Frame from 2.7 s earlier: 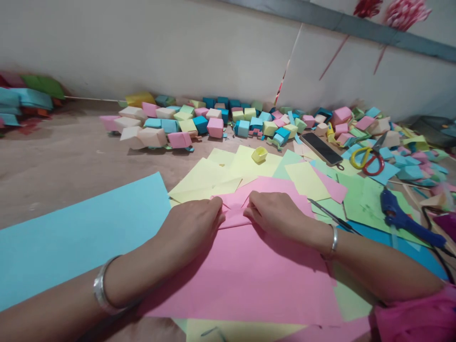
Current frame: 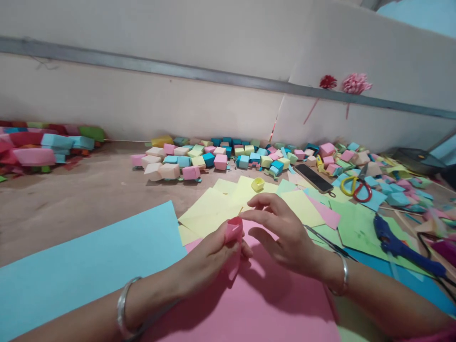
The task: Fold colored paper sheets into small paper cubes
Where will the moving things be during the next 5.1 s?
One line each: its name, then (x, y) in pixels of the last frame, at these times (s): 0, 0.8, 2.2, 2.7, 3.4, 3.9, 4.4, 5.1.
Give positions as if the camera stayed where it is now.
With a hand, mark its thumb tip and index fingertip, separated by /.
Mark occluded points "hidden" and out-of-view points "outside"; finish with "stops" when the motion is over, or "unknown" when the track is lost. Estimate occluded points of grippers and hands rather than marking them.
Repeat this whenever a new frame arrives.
small folded pink paper: (234, 241) (239, 235) (242, 231) (240, 223) (239, 227) (240, 227) (243, 241) (238, 249)
left hand: (244, 236)/(247, 252) (250, 247)/(253, 253) (241, 235)/(246, 242) (235, 227)/(234, 237) (236, 228)/(237, 233) (234, 228)/(233, 237) (242, 238)/(239, 250) (241, 229)/(235, 238)
right hand: (256, 226)/(243, 220) (258, 216)/(259, 223) (255, 217)/(252, 217) (260, 214)/(251, 216) (251, 221)/(246, 227) (247, 228)/(248, 223) (241, 241)/(248, 249) (255, 234)/(275, 249)

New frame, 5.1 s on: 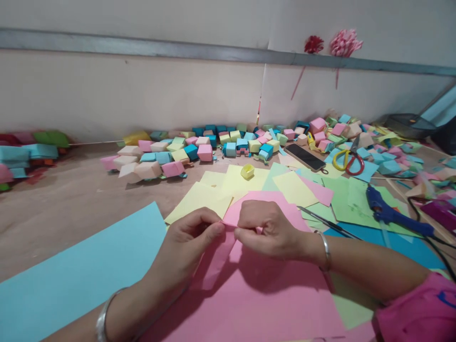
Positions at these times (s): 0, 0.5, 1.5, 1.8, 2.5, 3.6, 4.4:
small folded pink paper: (224, 247) (215, 261) (217, 223) (218, 221) (224, 221) (232, 240) (236, 244)
left hand: (225, 224)/(221, 235) (230, 232)/(223, 246) (226, 223)/(225, 227) (224, 220)/(227, 223) (223, 226)/(228, 229) (223, 245)/(223, 237) (224, 261)/(220, 267)
right hand: (241, 228)/(263, 241) (232, 241)/(243, 254) (230, 231)/(233, 231) (229, 230)/(234, 222) (244, 212)/(240, 212) (248, 221)/(249, 226) (254, 252)/(257, 258)

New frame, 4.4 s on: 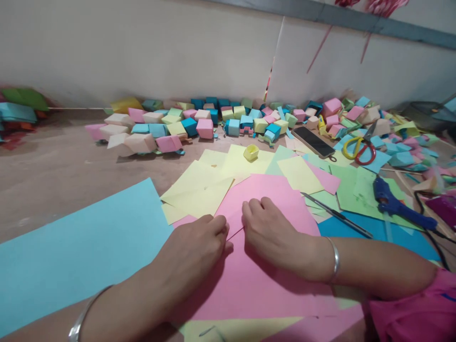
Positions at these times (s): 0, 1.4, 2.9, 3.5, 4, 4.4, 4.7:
small folded pink paper: (234, 226) (239, 221) (226, 217) (236, 219) (237, 218) (242, 219) (244, 219)
left hand: (222, 241)/(217, 247) (213, 243)/(231, 240) (213, 218)/(215, 224) (212, 231)/(215, 241) (217, 240)/(223, 243) (222, 239)/(227, 246) (233, 250)/(245, 215)
right hand: (253, 234)/(255, 241) (258, 236)/(243, 221) (239, 208)/(239, 213) (270, 234)/(260, 232) (272, 220)/(243, 196) (278, 212)/(257, 195) (278, 212)/(257, 196)

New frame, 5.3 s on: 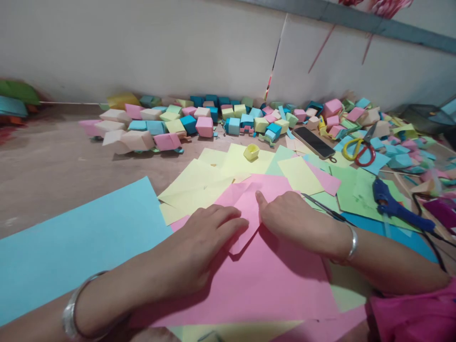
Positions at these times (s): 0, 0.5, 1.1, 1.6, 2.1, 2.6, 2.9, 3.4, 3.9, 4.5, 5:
small folded pink paper: (243, 215) (234, 214) (236, 208) (231, 209) (232, 201) (234, 202) (235, 202) (234, 201) (235, 201) (231, 202) (229, 203)
left hand: (224, 243)/(250, 231) (205, 234)/(205, 249) (214, 230)/(226, 230) (185, 235)/(193, 249) (219, 234)/(220, 246) (217, 214)/(222, 207) (220, 216)/(220, 219) (221, 236)/(225, 245) (220, 237)/(222, 247) (252, 294)/(257, 227) (249, 316)/(246, 229)
right hand: (276, 213)/(258, 201) (279, 215)/(257, 197) (276, 210)/(263, 202) (275, 207)/(266, 205) (274, 203)/(271, 213) (254, 206)/(262, 211) (254, 206)/(262, 208) (259, 242)/(248, 233) (276, 240)/(265, 231) (271, 244)/(261, 233) (273, 246)/(268, 243)

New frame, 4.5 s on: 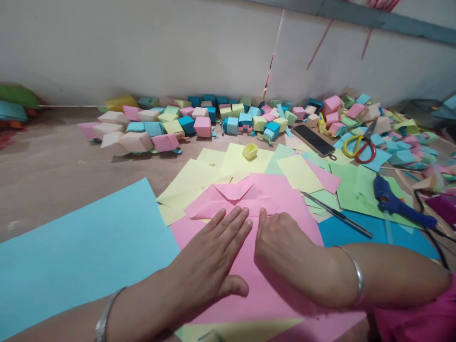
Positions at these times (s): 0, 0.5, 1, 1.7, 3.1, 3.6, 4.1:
small folded pink paper: (230, 201) (228, 203) (228, 204) (229, 205) (244, 231) (223, 249) (211, 249)
left hand: (252, 294)/(256, 226) (249, 315)/(245, 229) (249, 313)/(240, 230) (200, 298)/(209, 236) (207, 240)/(215, 234) (216, 247)/(216, 222) (210, 237)/(210, 249)
right hand: (270, 243)/(260, 233) (272, 245)/(267, 242) (273, 247)/(266, 242) (270, 246)/(270, 255) (243, 200)/(233, 185) (239, 218)/(233, 226) (234, 227)/(223, 226)

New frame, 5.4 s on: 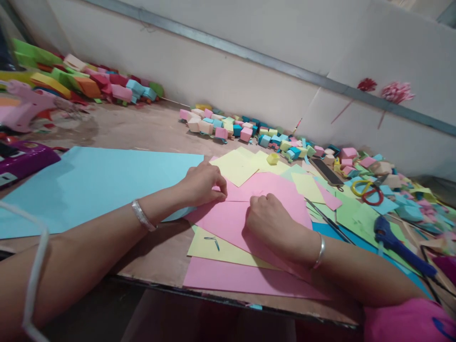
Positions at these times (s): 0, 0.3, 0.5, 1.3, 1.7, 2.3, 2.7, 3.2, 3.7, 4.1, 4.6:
small folded pink paper: (237, 194) (237, 194) (236, 194) (237, 185) (231, 190) (231, 191) (231, 188) (230, 188) (235, 164) (235, 157) (235, 174)
left hand: (222, 196)/(223, 197) (216, 200)/(221, 196) (209, 199)/(220, 195) (222, 188)/(224, 174) (229, 176)/(218, 189) (223, 182)/(228, 183) (218, 181)/(223, 181) (213, 179)/(221, 183) (210, 144)/(209, 139) (250, 191)/(250, 179) (236, 180)/(229, 188)
right hand: (251, 223)/(255, 224) (269, 217)/(270, 225) (276, 216)/(273, 225) (266, 195)/(261, 199) (256, 189)/(252, 194) (253, 206)/(249, 210) (249, 201)/(246, 207) (246, 198)/(243, 197) (250, 180)/(249, 186) (238, 188)/(231, 179) (249, 174)/(257, 165)

